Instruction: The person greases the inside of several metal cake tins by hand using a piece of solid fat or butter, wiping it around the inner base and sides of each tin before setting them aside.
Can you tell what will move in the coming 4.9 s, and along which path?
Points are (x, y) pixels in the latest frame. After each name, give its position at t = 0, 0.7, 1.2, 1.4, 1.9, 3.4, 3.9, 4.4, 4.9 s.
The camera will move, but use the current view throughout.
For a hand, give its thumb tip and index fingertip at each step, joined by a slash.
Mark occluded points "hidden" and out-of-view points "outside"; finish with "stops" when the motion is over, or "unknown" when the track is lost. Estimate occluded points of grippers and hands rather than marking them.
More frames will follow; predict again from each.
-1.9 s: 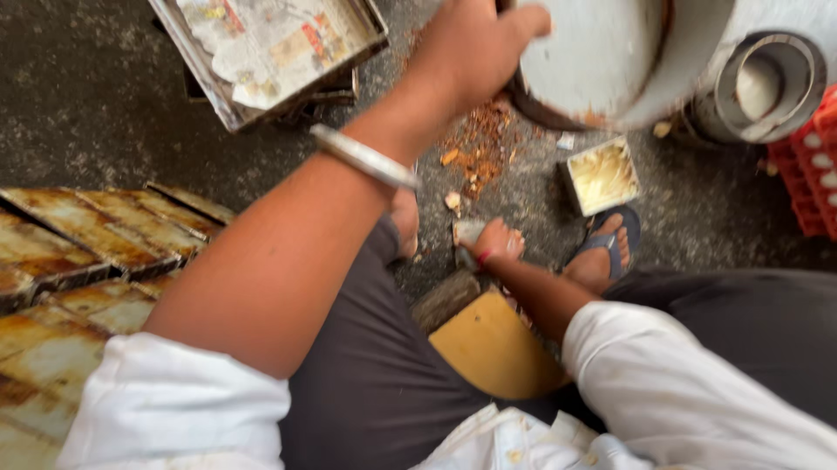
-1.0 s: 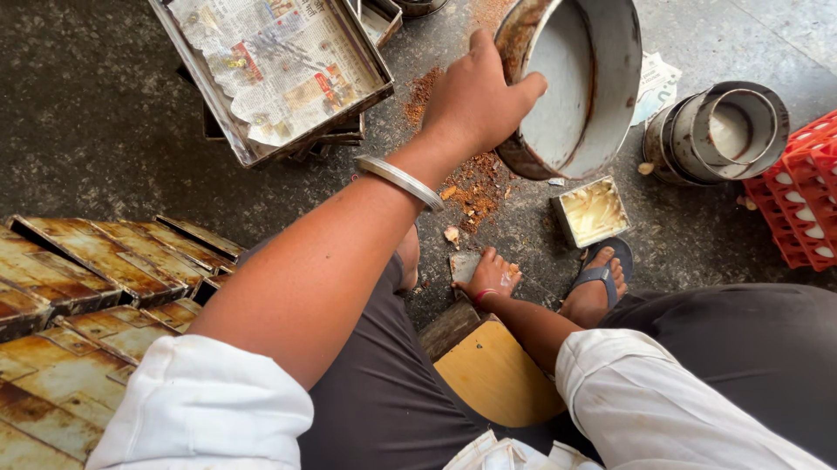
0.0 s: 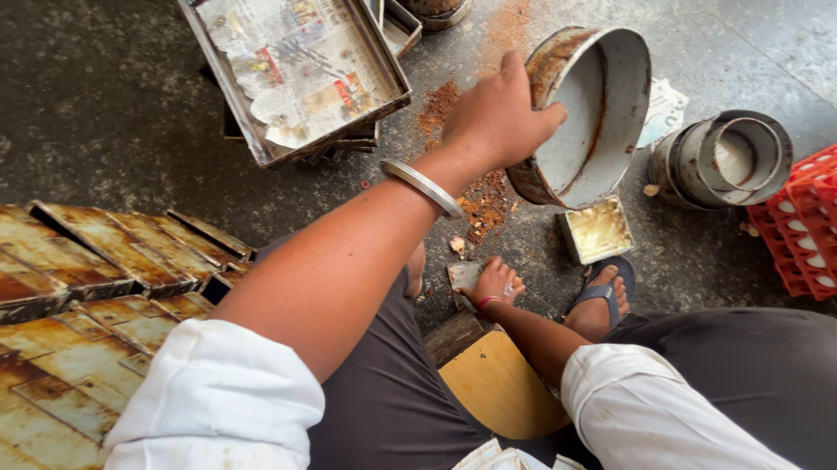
round metal cake tin: (579, 117) (586, 118) (593, 127) (591, 127) (581, 131) (609, 93) (630, 87) (661, 86) (651, 106)
flat rectangular metal scraper: (464, 279) (453, 280) (451, 280) (455, 282) (447, 281) (715, 100) (627, 62) (657, 61) (629, 95)
left hand: (556, 112)/(514, 74) (558, 115)/(515, 75) (561, 122)/(524, 76) (561, 120)/(523, 80) (557, 122)/(518, 78) (573, 42)/(558, 40) (587, 55)/(579, 20) (614, 51)/(607, 10) (605, 26)/outside
right hand: (452, 290)/(489, 265) (454, 295)/(461, 275) (448, 305)/(466, 259) (448, 305)/(467, 259) (445, 300)/(468, 260) (716, 79)/(708, 61) (628, 47)/(645, 26) (671, 39)/(690, 13) (616, 61)/(645, 25)

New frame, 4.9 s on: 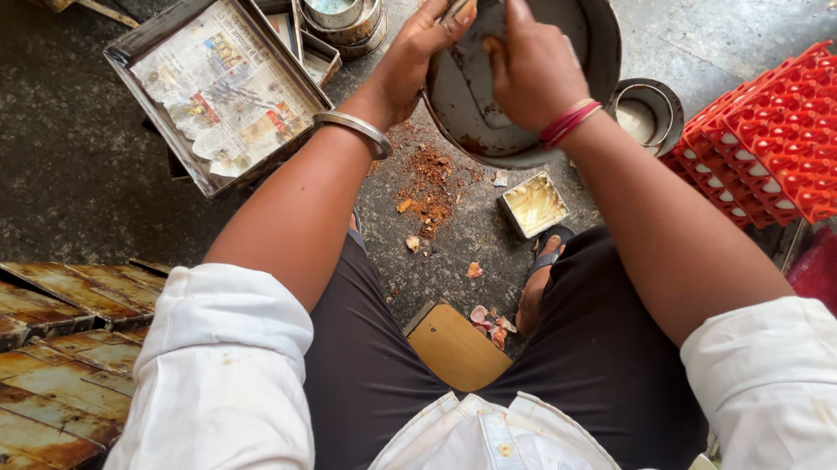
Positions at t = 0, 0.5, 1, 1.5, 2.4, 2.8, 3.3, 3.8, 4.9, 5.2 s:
round metal cake tin: (521, 72) (522, 61) (531, 66) (518, 71) (519, 91) (514, 94) (508, 79) (517, 82) (517, 98) (500, 96)
flat rectangular metal scraper: (494, 63) (495, 62) (502, 65) (466, 72) (479, 88) (469, 97) (444, 92) (463, 94) (459, 107) (486, 131)
left hand: (465, 16)/outside (454, 2)/outside (466, 7)/(484, 8) (452, 4)/(476, 14) (464, 27)/(480, 31) (469, 26)/(480, 28) (459, 16)/(468, 21) (465, 15)/(478, 23) (487, 41)/(491, 33) (468, 53)/(460, 45)
right hand: (490, 44)/(504, 13) (495, 38)/(509, 23) (490, 41)/(503, 17) (476, 68)/(492, 40) (472, 85)/(486, 56) (469, 96)/(478, 63) (464, 97)/(475, 70) (467, 93)/(484, 66) (467, 110)/(461, 88) (490, 139)/(464, 134)

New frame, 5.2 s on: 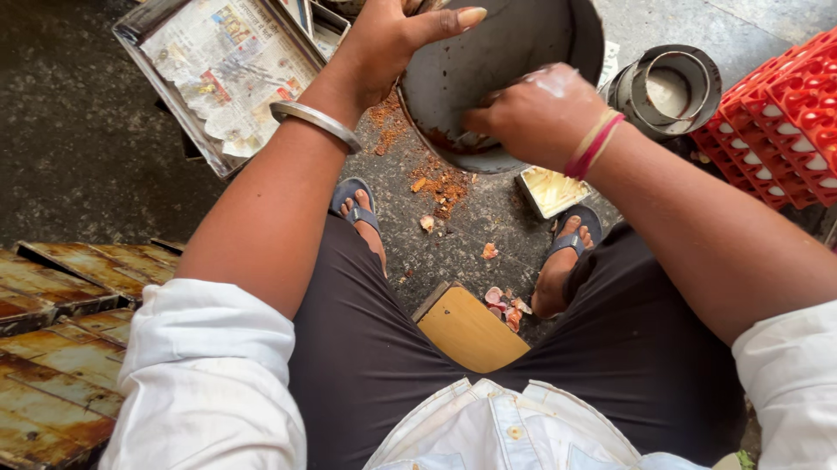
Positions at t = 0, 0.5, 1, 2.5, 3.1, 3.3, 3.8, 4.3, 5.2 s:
round metal cake tin: (500, 72) (482, 70) (484, 41) (481, 52) (459, 27) (470, 31) (479, 103) (492, 80) (505, 105)
flat rectangular metal scraper: (487, 110) (500, 106) (448, 105) (485, 91) (480, 94) (514, 28) (546, 73) (505, 88) (493, 88)
left hand: (463, 25)/(456, 16) (461, 17)/outside (463, 1)/outside (478, 6)/outside outside outside (440, 77)/(428, 71) (447, 67)/(425, 53) (459, 81)/(445, 58)
right hand: (490, 119)/(464, 114) (490, 123)/(466, 117) (476, 118)/(449, 89) (510, 80)/(484, 79) (491, 93)/(466, 86) (508, 51)/(498, 45) (546, 77)/(541, 61) (520, 71)/(517, 58) (502, 77)/(499, 47)

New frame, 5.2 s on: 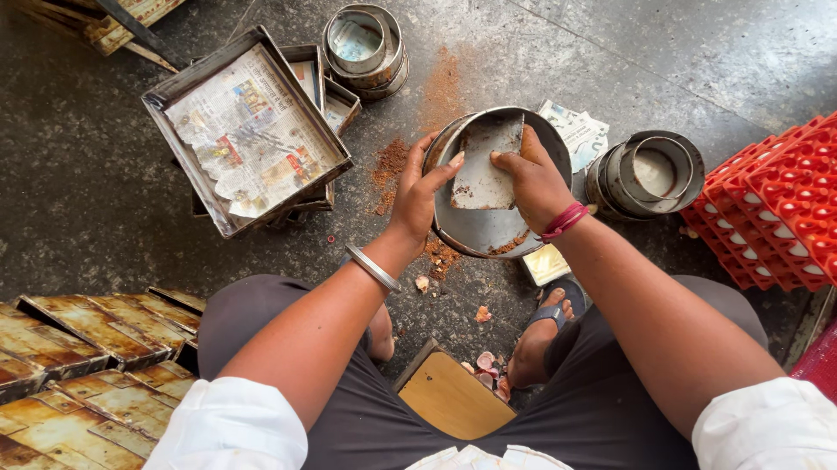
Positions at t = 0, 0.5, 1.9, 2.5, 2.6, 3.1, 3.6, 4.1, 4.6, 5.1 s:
right hand: (496, 154)/(495, 126) (501, 153)/(500, 123) (495, 151)/(498, 119) (498, 154)/(506, 139) (498, 153)/(505, 137) stops

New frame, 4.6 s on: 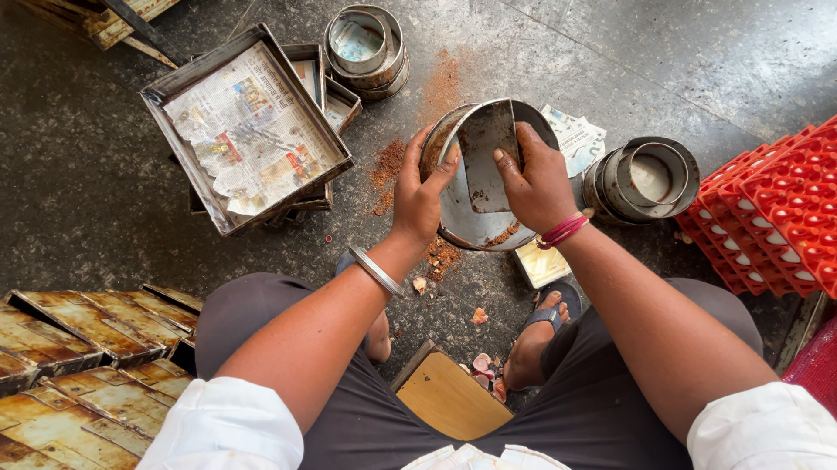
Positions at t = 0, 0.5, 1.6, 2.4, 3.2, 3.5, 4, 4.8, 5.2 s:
round metal cake tin: (490, 175) (492, 175) (503, 168) (506, 180) (509, 181) (506, 179) (505, 178) (494, 190) (493, 167)
flat rectangular metal scraper: (492, 158) (490, 158) (495, 156) (498, 161) (473, 186) (471, 186) (471, 187) (486, 178) (486, 168)
left hand: (451, 154)/(440, 126) (452, 154)/(439, 126) (442, 152)/(437, 123) (462, 162)/(450, 122) (462, 155)/(456, 125) (459, 155)/(453, 125) (459, 154)/(452, 124) (484, 185)/(476, 132) (467, 151)/(457, 104)
right hand: (498, 153)/(504, 136) (497, 153)/(502, 137) (507, 157)/(500, 133) (502, 155)/(501, 126) (477, 184)/(474, 155) (473, 184)/(473, 156) (472, 186)/(480, 156) (489, 187)/(502, 159) (491, 164)/(496, 144)

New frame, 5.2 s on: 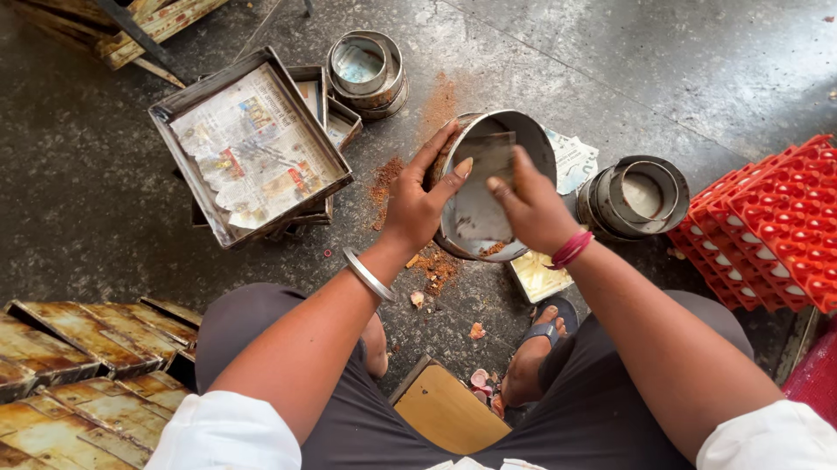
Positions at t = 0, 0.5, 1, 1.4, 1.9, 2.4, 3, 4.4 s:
flat rectangular metal scraper: (485, 185) (484, 197) (477, 199) (476, 199) (508, 173) (494, 172) (488, 172) (468, 192)
left hand: (467, 169)/(457, 124) (482, 185)/(472, 139) (474, 179)/(463, 140) (475, 177)/(462, 139) (443, 157)/(438, 129) (456, 172)/(449, 133) (442, 165)/(435, 129) (465, 187)/(446, 144)
right hand: (489, 182)/(495, 162) (488, 186)/(489, 155) (478, 188)/(489, 156) (478, 189)/(488, 158) (512, 156)/(509, 139) (502, 165)/(504, 148) (505, 159)/(502, 152) (473, 196)/(478, 167)

